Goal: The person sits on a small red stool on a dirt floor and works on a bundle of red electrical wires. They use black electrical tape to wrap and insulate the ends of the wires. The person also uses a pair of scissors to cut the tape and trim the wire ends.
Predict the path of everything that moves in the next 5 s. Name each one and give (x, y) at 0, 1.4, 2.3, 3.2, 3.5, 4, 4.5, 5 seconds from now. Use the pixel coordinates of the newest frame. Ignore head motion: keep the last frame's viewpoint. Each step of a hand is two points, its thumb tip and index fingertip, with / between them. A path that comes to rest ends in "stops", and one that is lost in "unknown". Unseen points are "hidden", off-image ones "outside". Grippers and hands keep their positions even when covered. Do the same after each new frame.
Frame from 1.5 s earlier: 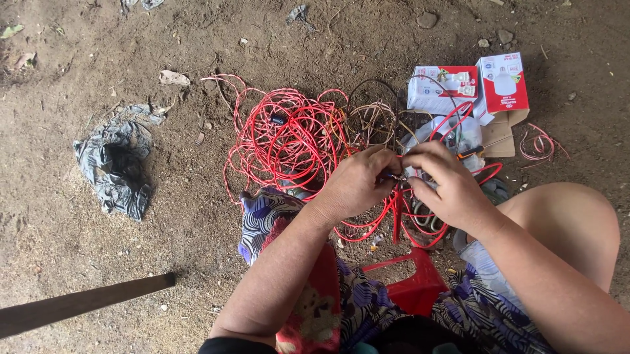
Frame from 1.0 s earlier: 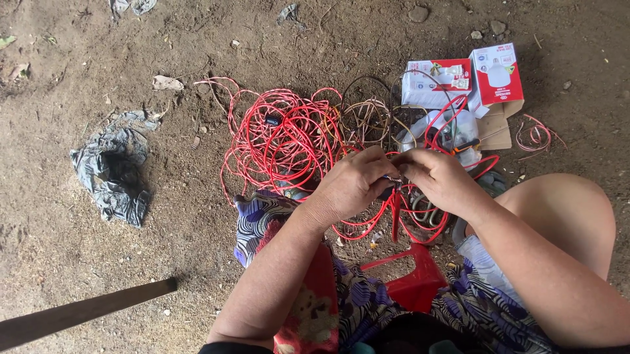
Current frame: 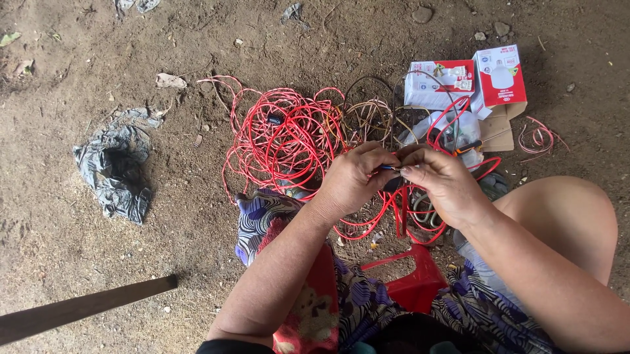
black electrical tape roll: (392, 183) (397, 174) (403, 177) (400, 163) (401, 163) (401, 165) (385, 170) (380, 155)
red cable with alligator clips: (399, 202) (396, 203) (392, 207) (388, 200) (389, 200) (391, 202) (395, 201) (395, 173)
left hand: (395, 171)/(396, 164) (395, 174)/(398, 168) (394, 198)/(395, 190) (385, 179)/(382, 172) (382, 171)/(382, 170) (384, 182)/(382, 180) (376, 188)/(377, 186) (369, 165)/(370, 169)
right hand: (405, 171)/(397, 167) (405, 175)/(392, 153) (403, 183)/(398, 169) (409, 183)/(409, 167) (409, 184)/(412, 168) (413, 181)/(413, 170) (393, 182)/(392, 167) (431, 139)/(424, 122)

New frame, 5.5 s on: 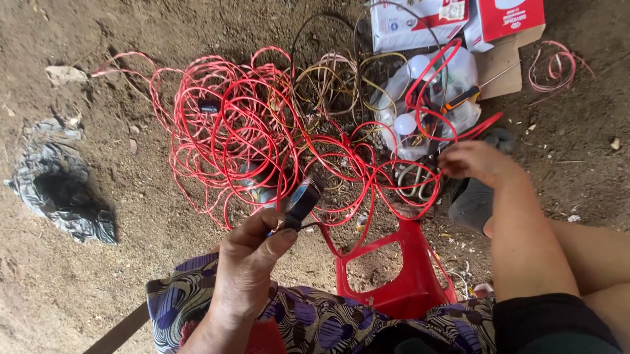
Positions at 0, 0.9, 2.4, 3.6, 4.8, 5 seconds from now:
black electrical tape roll: (302, 201) (275, 214) (321, 342) (293, 323) (316, 325) (317, 323)
scissors with gray-green handles: (417, 177) (417, 177) (522, 249) (431, 273) (427, 281) (427, 280)
red cable with alligator clips: (333, 234) (307, 250) outside outside outside outside
left hand: (290, 237)/(283, 223) (263, 256)/(253, 249) (294, 347)/outside (277, 342)/(266, 351) (293, 335)/(284, 349) (292, 335)/(287, 346)
right hand: (447, 157)/(439, 158) (435, 181)/(439, 183) (584, 316)/(546, 276) (450, 323)/(429, 268) (427, 319)/(400, 285) (427, 324)/(403, 282)

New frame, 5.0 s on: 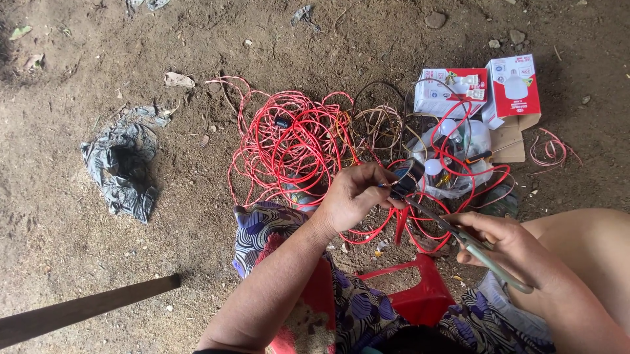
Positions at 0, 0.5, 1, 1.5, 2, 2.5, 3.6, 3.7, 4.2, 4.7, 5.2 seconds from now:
black electrical tape roll: (408, 176) (408, 176) (405, 177) (390, 170) (370, 144) (371, 134) (384, 156) (387, 158) (404, 172) (417, 156) (408, 178)
scissors with gray-green handles: (461, 238) (461, 239) (462, 234) (550, 176) (444, 211) (452, 205) (440, 226) stops
red cable with alligator clips: (401, 214) (401, 215) (401, 215) (399, 203) (390, 183) (392, 159) (388, 203) (392, 208) (402, 227) (415, 212) (410, 218)
left hand: (384, 192)/(382, 195) (386, 189)/(385, 194) (382, 188)/(378, 192) (369, 183)/(363, 184) (366, 164)/(368, 168) (360, 155)/(359, 160) (367, 169)/(374, 179) (374, 171)/(378, 181) (387, 187)/(386, 190) (400, 179)/(404, 178) (402, 189)/(407, 189)
right hand: (462, 258)/(445, 224) (465, 253)/(451, 224) (467, 269)/(450, 229) (521, 177)/(539, 160) (436, 214)/(453, 208) (447, 208)/(467, 204) (413, 184)/(434, 153) (415, 188)/(414, 167) (415, 188)/(412, 181) (430, 180)/(427, 175) (420, 184)/(412, 174)

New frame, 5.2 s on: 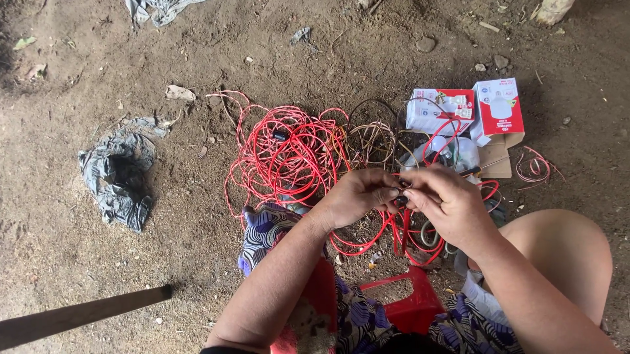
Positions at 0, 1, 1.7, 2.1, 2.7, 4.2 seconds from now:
black electrical tape roll: (402, 185) hidden (400, 177) (395, 168) (398, 174) (402, 177)
right hand: (414, 189)/(406, 180) (398, 194)/(391, 189) (404, 190)/(406, 178) (403, 186)/(400, 182) (412, 206)/(403, 196) (413, 217)/(404, 188)

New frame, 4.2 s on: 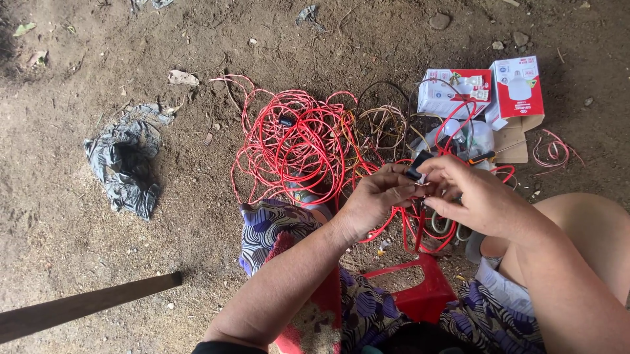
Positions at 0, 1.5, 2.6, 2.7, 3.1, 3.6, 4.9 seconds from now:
black electrical tape roll: (418, 164) (410, 170) (410, 173) (409, 164) (408, 165) (403, 176) (396, 160)
red cable with alligator clips: (413, 216) (406, 221) (404, 221) (403, 220) (404, 219) (401, 222) (403, 214)
left hand: (413, 190)/(421, 187) (408, 197)/(410, 192) (411, 198)/(412, 191) (410, 198)/(410, 192) (407, 195)/(404, 192) (401, 199)/(401, 198) (400, 188)/(400, 185)
right hand: (430, 206)/(420, 175) (417, 191)/(410, 186) (422, 191)/(413, 176) (420, 205)/(413, 183) (415, 187)/(407, 180) (409, 199)/(408, 195) (419, 205)/(413, 173)

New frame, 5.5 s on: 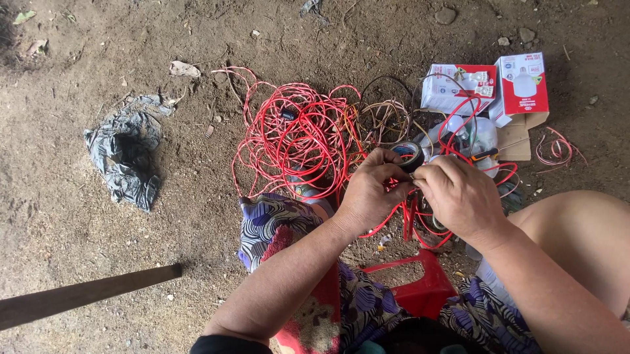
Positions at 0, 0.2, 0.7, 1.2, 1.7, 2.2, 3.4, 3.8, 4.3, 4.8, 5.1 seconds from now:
right hand: (417, 181)/(419, 174) (417, 180)/(419, 180) (422, 180)/(427, 167) (421, 177)/(418, 171) (420, 182)/(418, 196) (427, 176)/(416, 164) (427, 183)/(423, 181) (425, 184)/(420, 176) (417, 196)/(419, 185) stops

